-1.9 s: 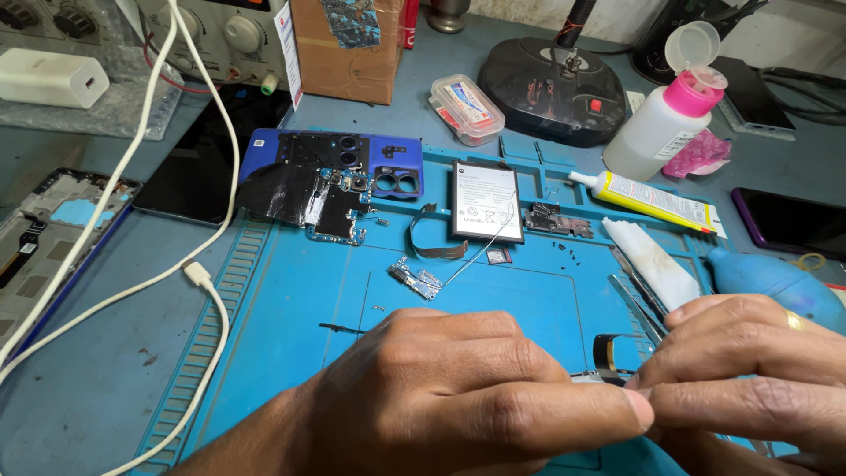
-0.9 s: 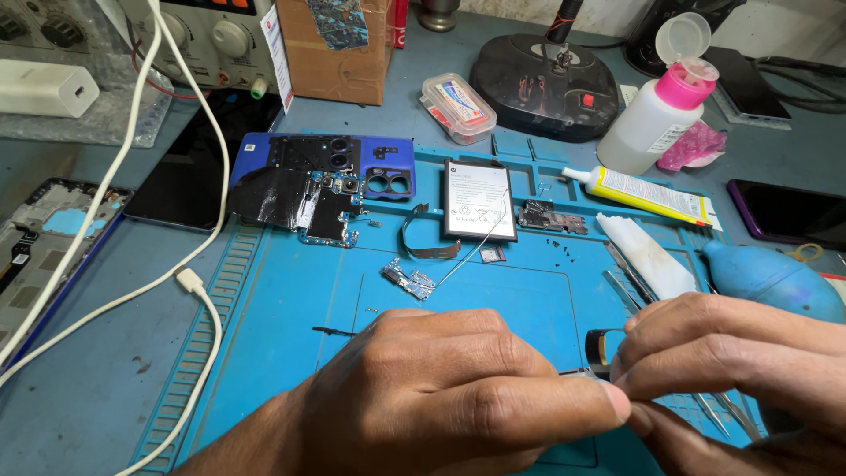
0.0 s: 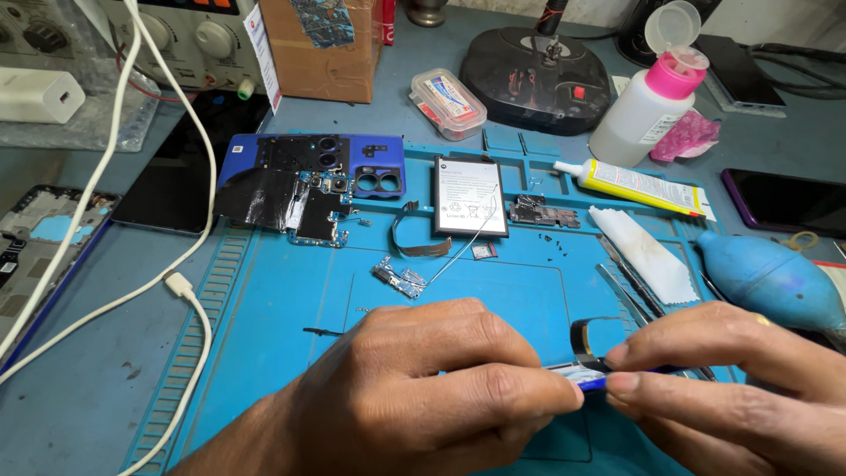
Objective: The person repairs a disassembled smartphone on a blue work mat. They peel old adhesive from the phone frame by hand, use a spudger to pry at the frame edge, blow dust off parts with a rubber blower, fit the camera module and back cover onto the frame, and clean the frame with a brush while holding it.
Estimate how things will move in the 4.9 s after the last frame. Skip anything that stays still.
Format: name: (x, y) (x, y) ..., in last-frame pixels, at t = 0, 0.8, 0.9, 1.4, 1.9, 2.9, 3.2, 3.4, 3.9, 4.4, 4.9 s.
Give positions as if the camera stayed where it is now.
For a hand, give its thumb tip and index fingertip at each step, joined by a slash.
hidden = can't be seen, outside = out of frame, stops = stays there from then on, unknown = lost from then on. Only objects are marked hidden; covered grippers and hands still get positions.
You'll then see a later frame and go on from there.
blue-edged phone frame with orange-tipped flex cable: (566, 377) (556, 358) (556, 360) (557, 362) (561, 361) (532, 368) (529, 366) (529, 366) (530, 353) (528, 356) (531, 391)
left hand: (539, 406)/(568, 393) (521, 412)/(572, 376) (519, 411)/(567, 384) (517, 413)/(568, 382) (518, 400)/(557, 371) (511, 395)/(528, 355) (512, 397)/(532, 359) (517, 396)/(539, 354) (513, 382)/(498, 368) (514, 387)/(516, 356) (512, 466)/(521, 321)
right hand: (617, 411)/(614, 374) (602, 391)/(595, 355) (604, 387)/(594, 351) (609, 401)/(582, 368) (599, 398)/(574, 361) (589, 399)/(551, 367) (580, 394)/(546, 365) (589, 397)/(546, 364) (604, 391)/(550, 347) (596, 385)/(563, 349) (588, 432)/(598, 411)

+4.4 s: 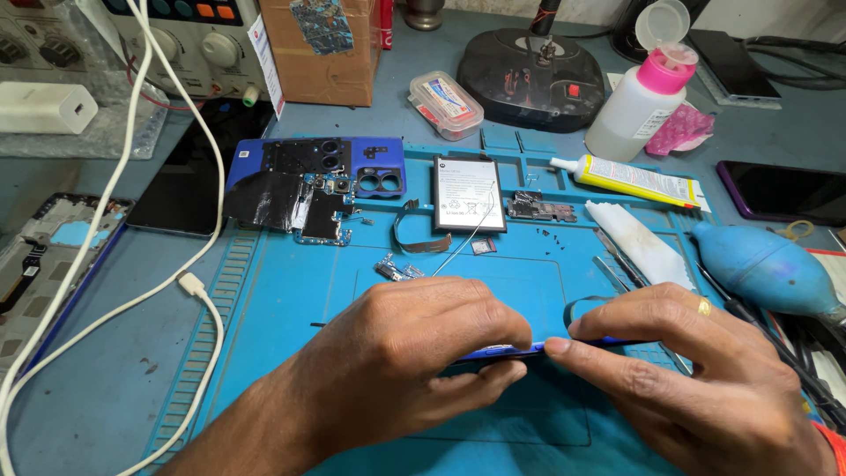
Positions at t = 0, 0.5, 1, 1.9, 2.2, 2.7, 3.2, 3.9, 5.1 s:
blue-edged phone frame with orange-tipped flex cable: (529, 348) (532, 382) (529, 400) stops
left hand: (515, 377)/(516, 347) (515, 453)/(521, 313) outside/(516, 349) (513, 472)/(530, 355) outside/(524, 350) outside/(518, 352) outside/(510, 350) (492, 473)/(509, 353) outside/(511, 354)
right hand: (597, 375)/(563, 339) (590, 420)/(599, 399) outside/(581, 465) outside/(560, 474) outside/(556, 470) outside/(550, 458) outside/(530, 450) (535, 475)/(537, 453) outside/(546, 455)

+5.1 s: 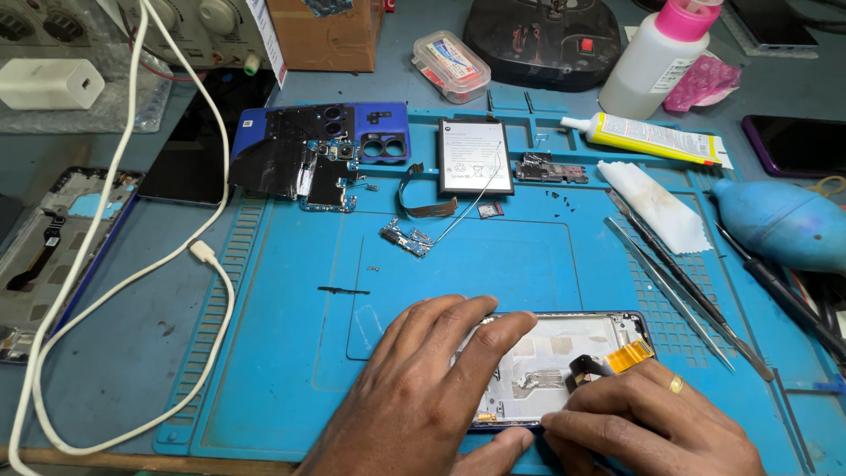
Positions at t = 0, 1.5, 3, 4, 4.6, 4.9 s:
left hand: (522, 442)/(521, 320) (500, 426)/(491, 311) (469, 376)/(471, 362) (515, 442)/(525, 307) (486, 456)/(510, 312) (495, 461)/(529, 343)
right hand: (561, 449)/(557, 419) (619, 394)/(626, 385) (563, 400)/(561, 372) (580, 407)/(593, 387) (575, 437)/(583, 417) outside/(588, 440)

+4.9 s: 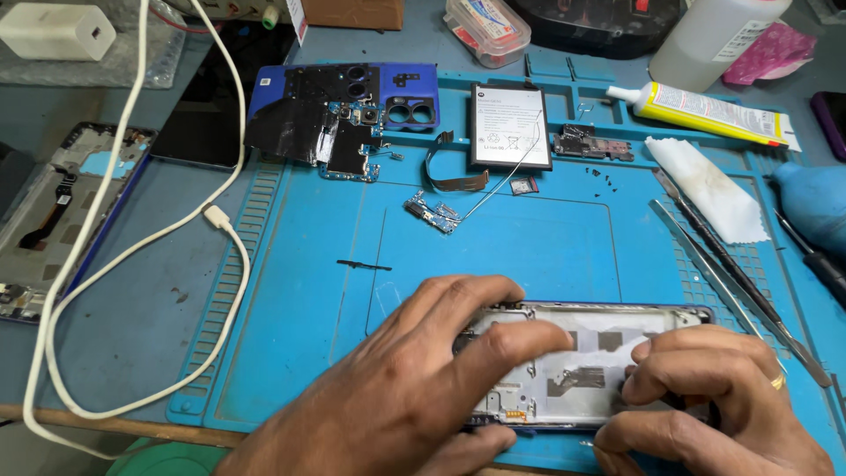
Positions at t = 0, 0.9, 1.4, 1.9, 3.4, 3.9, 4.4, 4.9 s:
blue-edged phone frame with orange-tipped flex cable: (571, 366) (562, 368) (564, 366) (588, 371) stops
left hand: (512, 447)/(557, 330) (509, 432)/(545, 317) (520, 426)/(566, 320) (546, 430)/(613, 350) (535, 445)/(588, 352) (544, 441)/(577, 366) (540, 436)/(575, 359) (539, 445)/(574, 355)
right hand: (594, 465)/(608, 431) (588, 458)/(608, 439) (584, 458)/(604, 437) (581, 457)/(605, 432) outside/(578, 453) outside/(575, 448) outside/(576, 450) outside/(574, 446)

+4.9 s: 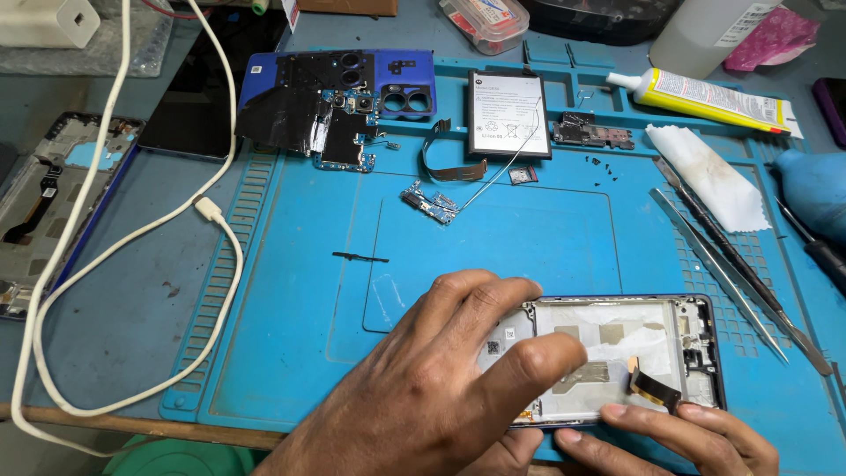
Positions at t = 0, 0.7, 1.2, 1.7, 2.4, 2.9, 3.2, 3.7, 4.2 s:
blue-edged phone frame with orange-tipped flex cable: (584, 361) (578, 358) (573, 357) (565, 369) (602, 388) (605, 394) (602, 390) (609, 395) (609, 392)
left hand: (538, 436)/(573, 347) (523, 435)/(547, 322) (513, 436)/(530, 315) (536, 447)/(550, 308) (572, 425)/(583, 379) (580, 421)/(585, 395) (581, 425)/(574, 387) (549, 406)/(546, 331) (588, 436)/(577, 391)
right hand: (578, 472)/(573, 436) (580, 470)/(573, 431) (665, 453)/(663, 451) (675, 465)/(673, 455) (633, 467)/(640, 463) (604, 471)/(627, 475) outside/(601, 462) (607, 452)/(621, 391) outside/(610, 456)

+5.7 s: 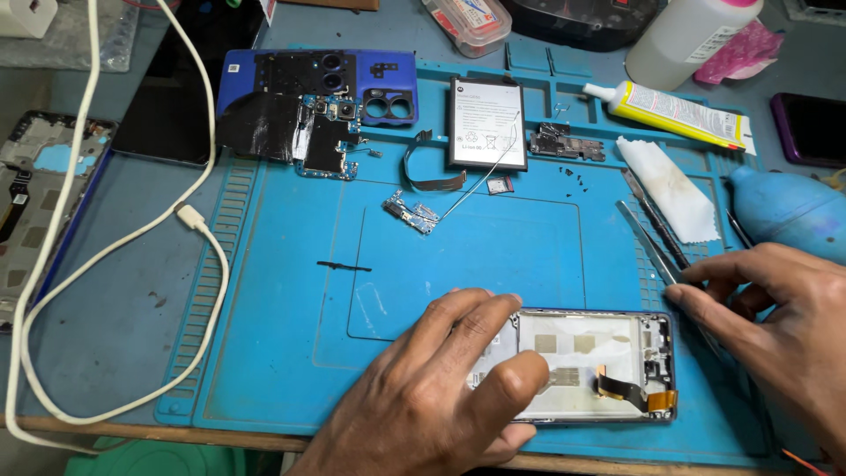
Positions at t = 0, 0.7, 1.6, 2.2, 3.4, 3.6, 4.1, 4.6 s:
silver metal tweezers: (668, 275) (792, 349) (598, 453) (605, 461) (596, 459) stops
left hand: (543, 438)/(532, 362) (541, 414)/(528, 377) (552, 423)/(530, 382) (555, 436)/(536, 392) (554, 433)/(527, 385) (553, 427)/(528, 384) (555, 439)/(523, 383) (548, 433)/(523, 380)
right hand: (682, 297)/(696, 280) (761, 316)/(760, 314) (638, 468)/(627, 434) (680, 474)/(636, 462) outside/(587, 440) outside/(585, 440) outside/(589, 448) (613, 473)/(580, 443)

